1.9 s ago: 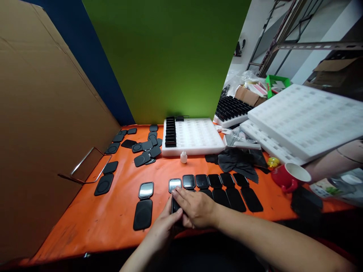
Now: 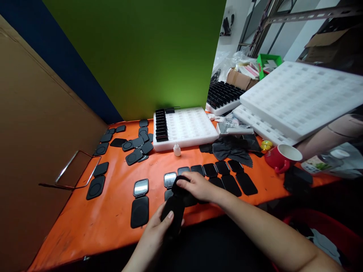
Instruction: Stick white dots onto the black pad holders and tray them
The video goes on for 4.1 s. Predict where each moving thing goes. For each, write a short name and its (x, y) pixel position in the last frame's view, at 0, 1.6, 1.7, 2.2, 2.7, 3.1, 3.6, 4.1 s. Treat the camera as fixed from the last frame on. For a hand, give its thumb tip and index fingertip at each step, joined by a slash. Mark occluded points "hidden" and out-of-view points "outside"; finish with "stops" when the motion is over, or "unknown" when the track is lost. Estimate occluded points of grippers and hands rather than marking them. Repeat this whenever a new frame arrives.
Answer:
black folding pad holder: (176, 204) (164, 112) (164, 111) (166, 109) (166, 109) (166, 109) hidden hidden
black folding pad holder: (140, 203) (140, 203) (140, 203) (166, 183) (152, 181) (175, 127) (168, 113) (167, 113)
right hand: (176, 183)/(176, 187) (163, 115)/(165, 114) (163, 113)/(164, 112) (160, 176)/(158, 177) (156, 189)/(155, 176) (174, 126)/(174, 127) (169, 116)/(170, 116) (179, 119)/(178, 118)

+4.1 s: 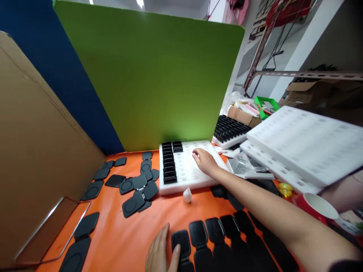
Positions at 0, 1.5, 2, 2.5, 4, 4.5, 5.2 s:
black folding pad holder: (182, 255) (186, 217) (179, 150) (180, 152) (180, 152) hidden hidden
black folding pad holder: (201, 247) (201, 247) (201, 247) (201, 247) (205, 230) (181, 151) (182, 157)
left hand: (176, 253)/(167, 232) (187, 241)/(181, 226) unknown
right hand: (194, 158)/(191, 156) (198, 218)/(190, 214) (179, 149)/(179, 149) (184, 155)/(183, 152) (221, 238)/(216, 230) (183, 152)/(183, 152) (195, 168)/(194, 166)

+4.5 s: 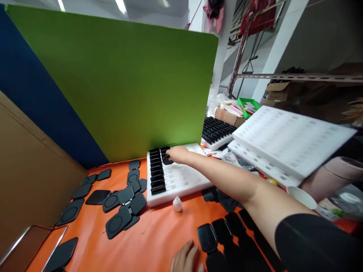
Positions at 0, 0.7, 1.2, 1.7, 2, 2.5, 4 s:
black folding pad holder: (212, 249) (212, 249) (215, 260) (193, 271) (191, 254) (167, 163) (176, 172)
black folding pad holder: (229, 244) (229, 244) (229, 244) (229, 244) (229, 244) (229, 244) (233, 256)
right hand: (170, 160)/(170, 159) (183, 175)/(182, 173) (210, 261)/(208, 243) outside/(195, 259) (200, 264)/(193, 252) (170, 165)/(170, 163) (228, 256)/(227, 245)

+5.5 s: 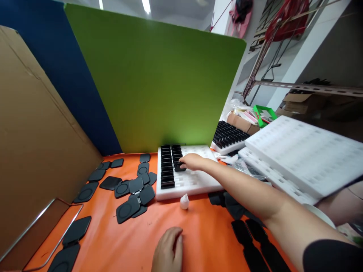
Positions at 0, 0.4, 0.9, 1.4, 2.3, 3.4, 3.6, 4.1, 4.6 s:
black folding pad holder: (250, 246) (250, 246) (250, 250) outside outside (179, 170) (181, 172) stops
black folding pad holder: (267, 245) (267, 245) (267, 245) (267, 245) (267, 245) (267, 245) (267, 245) (270, 248) outside
left hand: (180, 237)/(183, 231) (180, 235)/(183, 231) (186, 239)/(186, 232) (220, 271)/(210, 248) outside/(190, 260) (172, 254)/(172, 243) (170, 254)/(171, 242) (177, 258)/(174, 242) outside
right hand: (181, 167)/(181, 166) (179, 172)/(177, 169) (254, 261)/(256, 243) outside/(232, 269) outside/(201, 271) (180, 176)/(180, 175) (192, 181)/(190, 172) (268, 261)/(276, 246) outside

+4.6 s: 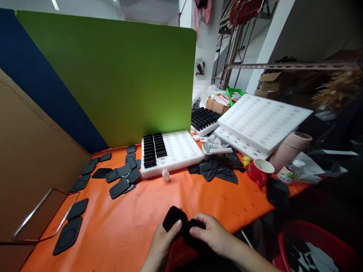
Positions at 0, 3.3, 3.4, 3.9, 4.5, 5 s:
black folding pad holder: (185, 226) (163, 158) stops
black folding pad holder: (70, 227) (139, 226) (164, 234) (175, 239) (174, 240) (174, 237)
slim metal hand tool: hidden (245, 234) (246, 233) (182, 229) (181, 239) (178, 241)
left hand: (181, 221)/(181, 212) (151, 229)/(151, 218) (170, 238)/(167, 219) (180, 252)/(177, 228) (181, 254)/(177, 227) (183, 251)/(174, 223)
right hand: (194, 232)/(193, 230) (247, 230)/(244, 242) (244, 227)/(244, 241) (183, 228)/(180, 236) (175, 240)/(178, 245) (176, 244)/(178, 245)

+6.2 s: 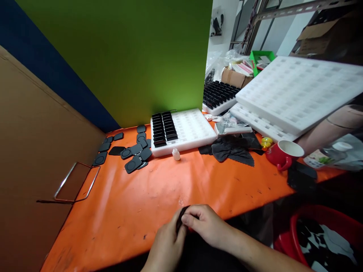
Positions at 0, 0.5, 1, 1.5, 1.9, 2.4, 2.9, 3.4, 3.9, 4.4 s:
black folding pad holder: (181, 219) (181, 220) (170, 215) (179, 228) (174, 210) (165, 191) stops
black folding pad holder: (138, 160) (138, 160) (138, 160) (138, 160) (138, 160) (141, 158) (146, 195) (172, 205) (173, 209) (177, 211)
slim metal hand tool: hidden hidden (190, 218) (201, 237) (198, 227) (213, 212) (185, 199) (176, 196) (176, 206) (180, 214)
left hand: (188, 221)/(190, 209) (177, 230)/(185, 211) (172, 212)/(175, 210) (177, 234)/(185, 217) (169, 199)/(171, 190) (146, 164)/(139, 155) (147, 200)/(150, 184) (168, 232)/(172, 199) (175, 229)/(177, 202) (181, 231)/(181, 207)
right hand: (184, 215)/(186, 227) (185, 211)/(189, 224) (186, 202)/(180, 217) (188, 216)/(186, 223) (192, 201)/(188, 214) (209, 198)/(204, 208) (185, 200)/(183, 206) (176, 200)/(178, 203) (176, 208)/(178, 213) (176, 216)/(179, 219)

